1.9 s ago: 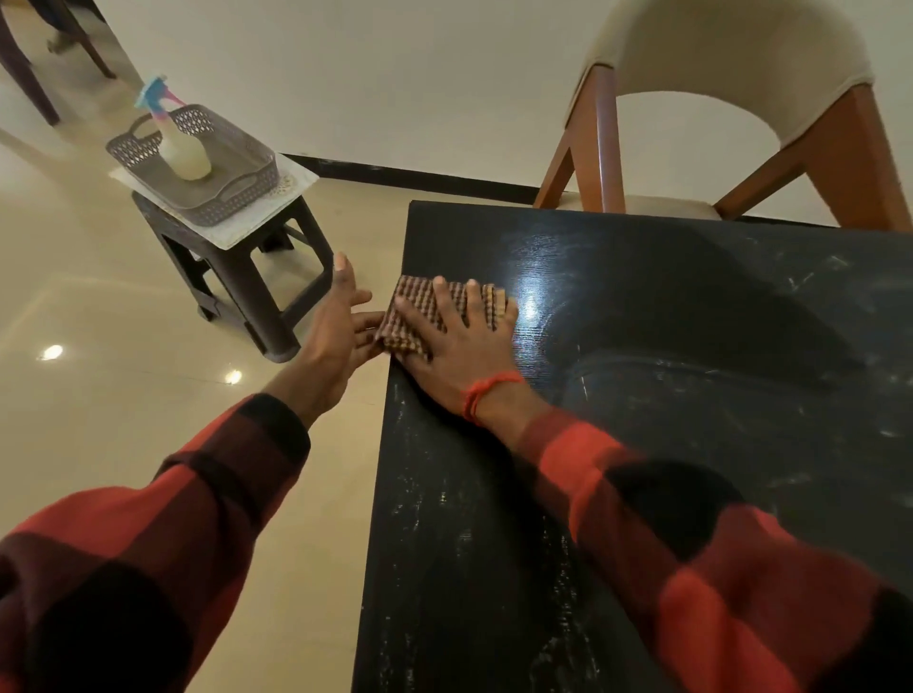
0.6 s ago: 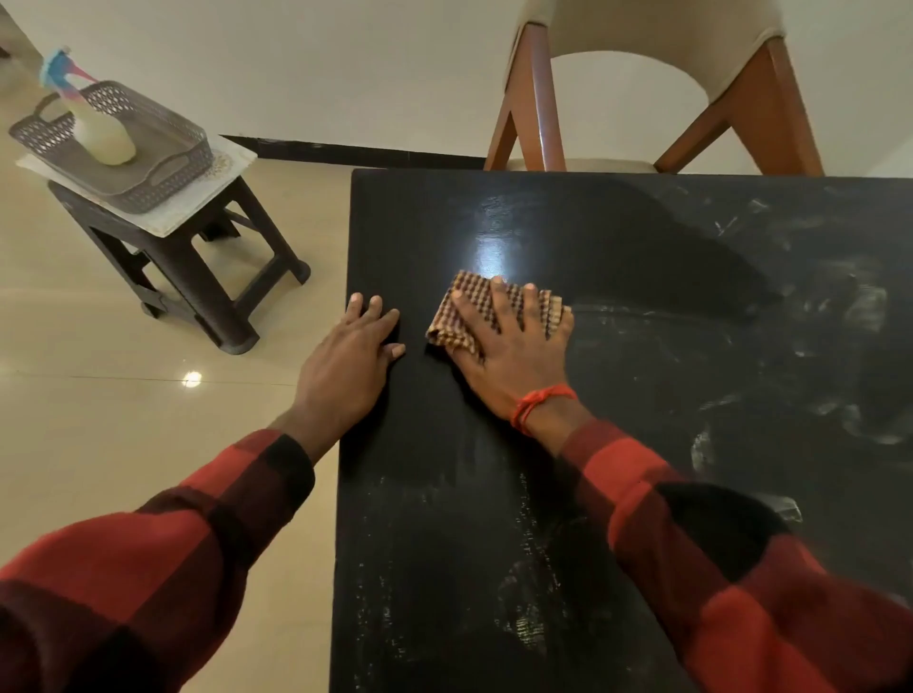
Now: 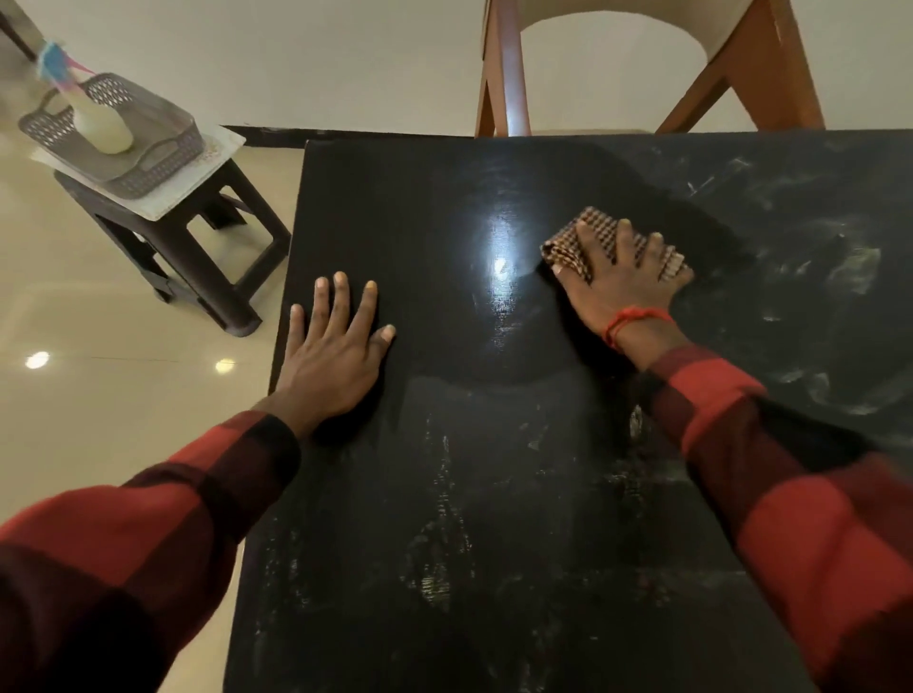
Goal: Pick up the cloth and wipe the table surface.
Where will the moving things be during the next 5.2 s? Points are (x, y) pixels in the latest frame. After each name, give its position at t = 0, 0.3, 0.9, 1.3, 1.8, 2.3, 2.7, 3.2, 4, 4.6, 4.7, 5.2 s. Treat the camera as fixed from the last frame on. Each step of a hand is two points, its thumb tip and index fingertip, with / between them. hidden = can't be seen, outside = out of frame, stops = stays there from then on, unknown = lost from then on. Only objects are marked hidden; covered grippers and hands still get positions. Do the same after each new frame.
brown checkered cloth: (611, 249) (492, 300) (604, 356) (402, 407) (646, 435) (669, 305) (647, 395) (598, 488) (448, 493) (350, 434) (347, 443) (313, 500)
left hand: (387, 325)/(366, 278) (385, 322)/(365, 276) (396, 358)/(401, 309) (359, 344)/(390, 312) (384, 352)/(387, 314) (398, 362)/(387, 315) (396, 362)/(386, 315) (391, 368)/(381, 320) (364, 400)/(356, 348) (297, 333)/(330, 369) (290, 334)/(331, 372) (267, 326)/(322, 365)
right hand: (561, 265)/(585, 229) (441, 334)/(455, 282) (547, 367)/(580, 323) (348, 453)/(365, 385) (586, 463)/(608, 397) (616, 325)/(640, 280) (590, 423)/(610, 361) (544, 529)/(554, 450) (392, 547)/(408, 465) (303, 482)/(314, 408) (298, 494)/(309, 420) (269, 558)/(265, 475)

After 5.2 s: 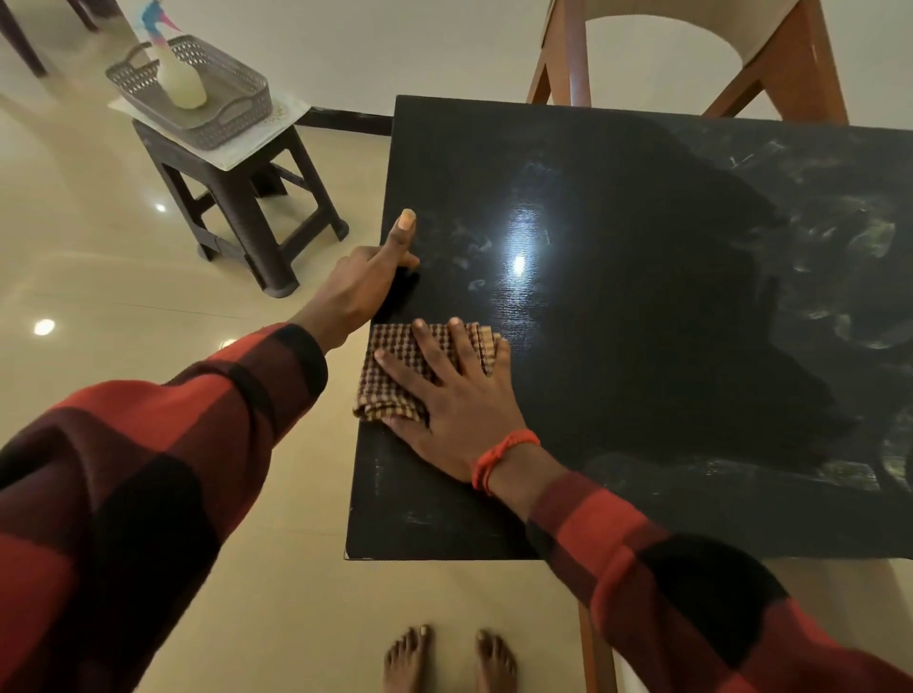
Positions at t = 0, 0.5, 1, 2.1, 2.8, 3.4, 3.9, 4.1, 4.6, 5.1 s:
brown checkered cloth: (425, 369) (444, 378) (828, 432) (484, 507) (871, 460) (775, 300) (717, 146) (699, 120) (571, 162) (659, 213)
left hand: (408, 214)/(425, 271) (428, 304)/(425, 284) (430, 374)/(414, 323) (429, 374)/(414, 324) (672, 395)/(652, 336) (695, 288)/(668, 244) (686, 228)/(660, 209) (672, 248)/(646, 224) (662, 248)/(640, 256) (710, 307)/(683, 291)
right hand: (389, 411)/(385, 345) (405, 425)/(406, 361) (774, 438)/(793, 400) (448, 567)/(444, 481) (813, 471)/(831, 423) (737, 320)/(744, 275) (682, 158)/(695, 133) (662, 128)/(674, 109) (549, 187)/(539, 151) (633, 239)/(630, 196)

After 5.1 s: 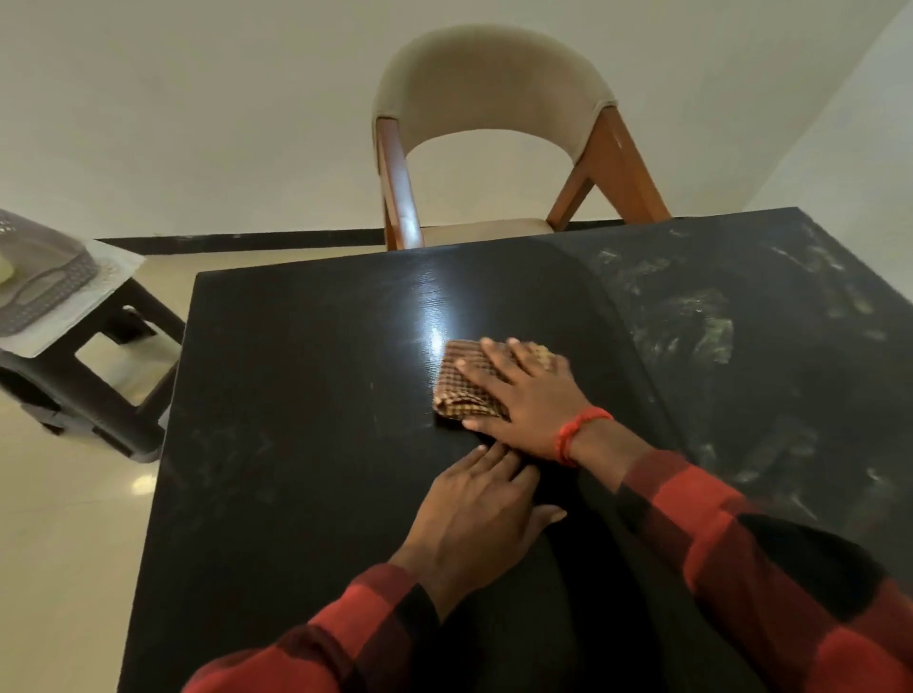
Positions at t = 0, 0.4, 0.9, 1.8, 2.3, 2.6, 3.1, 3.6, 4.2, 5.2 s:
brown checkered cloth: (492, 377) (655, 504) (773, 588) hidden hidden hidden hidden hidden outside outside
left hand: (557, 506)/(534, 469) (563, 497)/(546, 442) (681, 520)/(683, 504) unknown
right hand: (468, 417)/(461, 358) (614, 545)/(632, 470) (818, 577)/(794, 559) unknown

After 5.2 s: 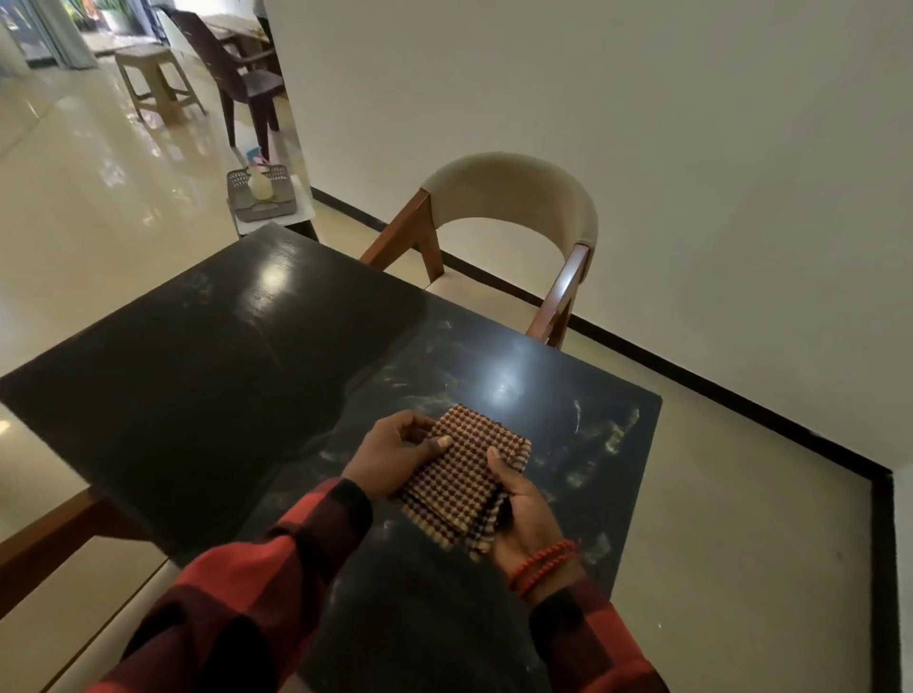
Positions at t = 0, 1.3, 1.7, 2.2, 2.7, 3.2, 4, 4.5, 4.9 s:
brown checkered cloth: (464, 476) (430, 299) (515, 338) (446, 325) (477, 339) (553, 360) (439, 363) (559, 380) (448, 375)
left hand: (448, 440)/(441, 430) (390, 355)/(383, 331) (389, 354)/(383, 330) (390, 353)/(382, 331) (383, 356)/(376, 337) (381, 353)/(377, 331) (370, 346)/(371, 334) (381, 366)/(387, 347) (383, 362)/(390, 347)
right hand: (481, 454)/(458, 450) (401, 307)/(413, 288) (480, 341)/(503, 325) (410, 326)/(431, 309) (446, 342)/(452, 324) (524, 356)/(546, 341) (415, 370)/(422, 348) (532, 379)/(548, 362) (419, 385)/(429, 361)

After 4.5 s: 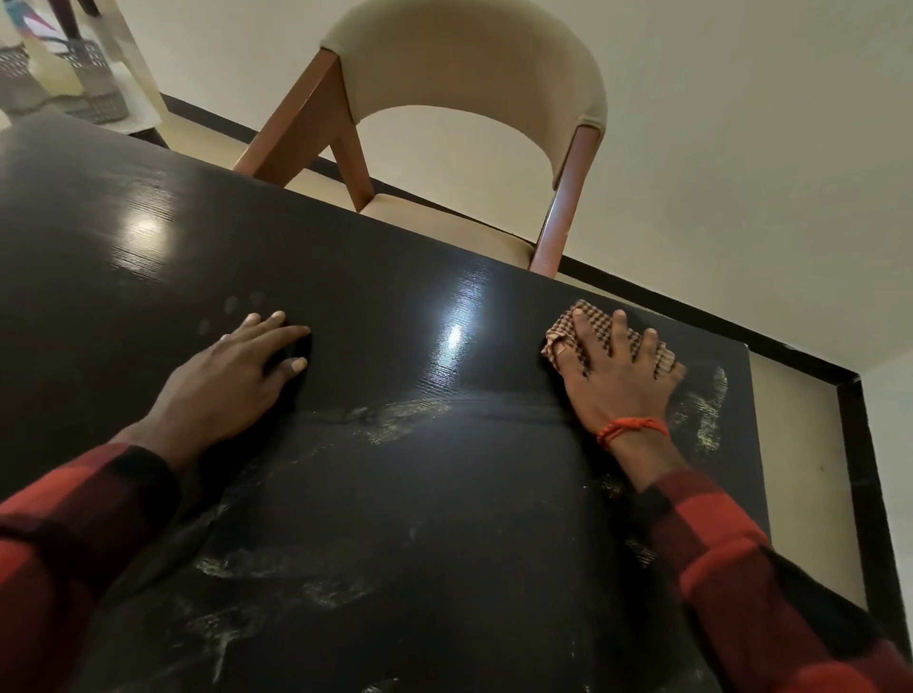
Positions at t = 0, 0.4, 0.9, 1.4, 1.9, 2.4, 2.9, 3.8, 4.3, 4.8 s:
brown checkered cloth: (609, 343) (429, 360) (532, 363) (498, 371) (415, 390) (341, 384) (334, 366) (301, 459) (409, 470) (264, 577)
left hand: (299, 359)/(307, 321) (302, 351)/(312, 321) (302, 356)/(310, 325) (288, 372)/(304, 341) (226, 430)/(259, 388) (144, 465)/(171, 419) (146, 469)/(172, 425) (146, 580)/(171, 514) (136, 597)/(162, 527) (134, 606)/(162, 531)
right hand: (567, 346)/(583, 313) (379, 386)/(390, 337) (490, 383)/(499, 333) (448, 392)/(458, 342) (373, 430)/(376, 372) (284, 419)/(300, 361) (281, 397)/(298, 343) (237, 507)/(261, 430) (350, 501)/(384, 431) (210, 649)/(228, 536)

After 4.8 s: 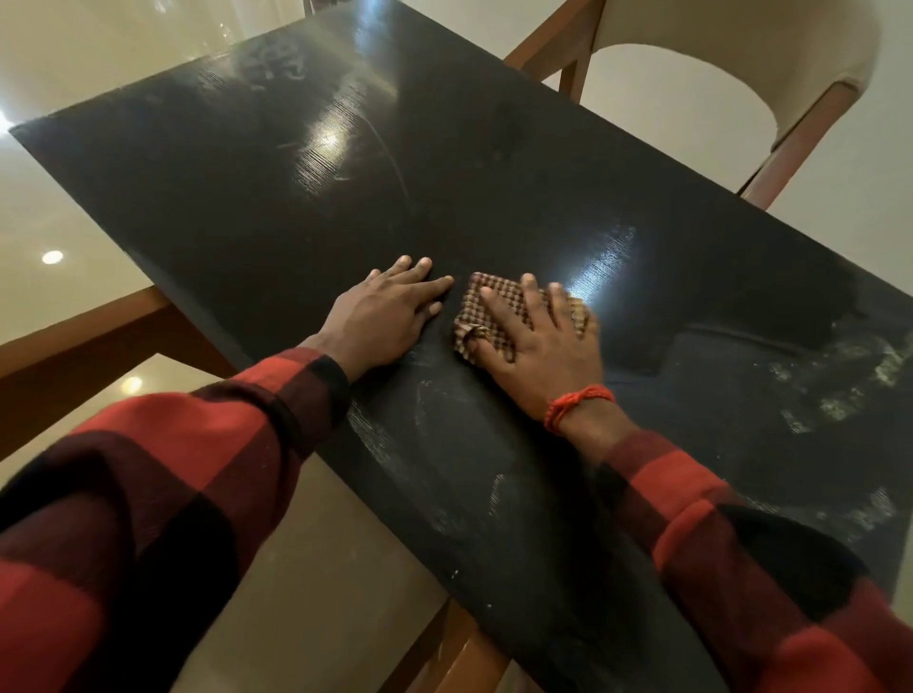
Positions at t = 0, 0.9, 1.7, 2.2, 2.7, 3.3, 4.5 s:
brown checkered cloth: (516, 316) (515, 325) (442, 325) (521, 303) (362, 409) (600, 384) (300, 360)
left hand: (438, 301)/(453, 271) (415, 289)/(427, 270) (359, 328)/(378, 292) (348, 337)/(377, 298) (337, 324)/(360, 297) (364, 342)/(371, 305) (243, 396)/(261, 373)
right hand: (481, 340)/(493, 288) (480, 353)/(483, 299) (394, 354)/(414, 303) (472, 316)/(502, 277) (317, 452)/(330, 385) (549, 405)/(572, 354) (275, 400)/(256, 346)

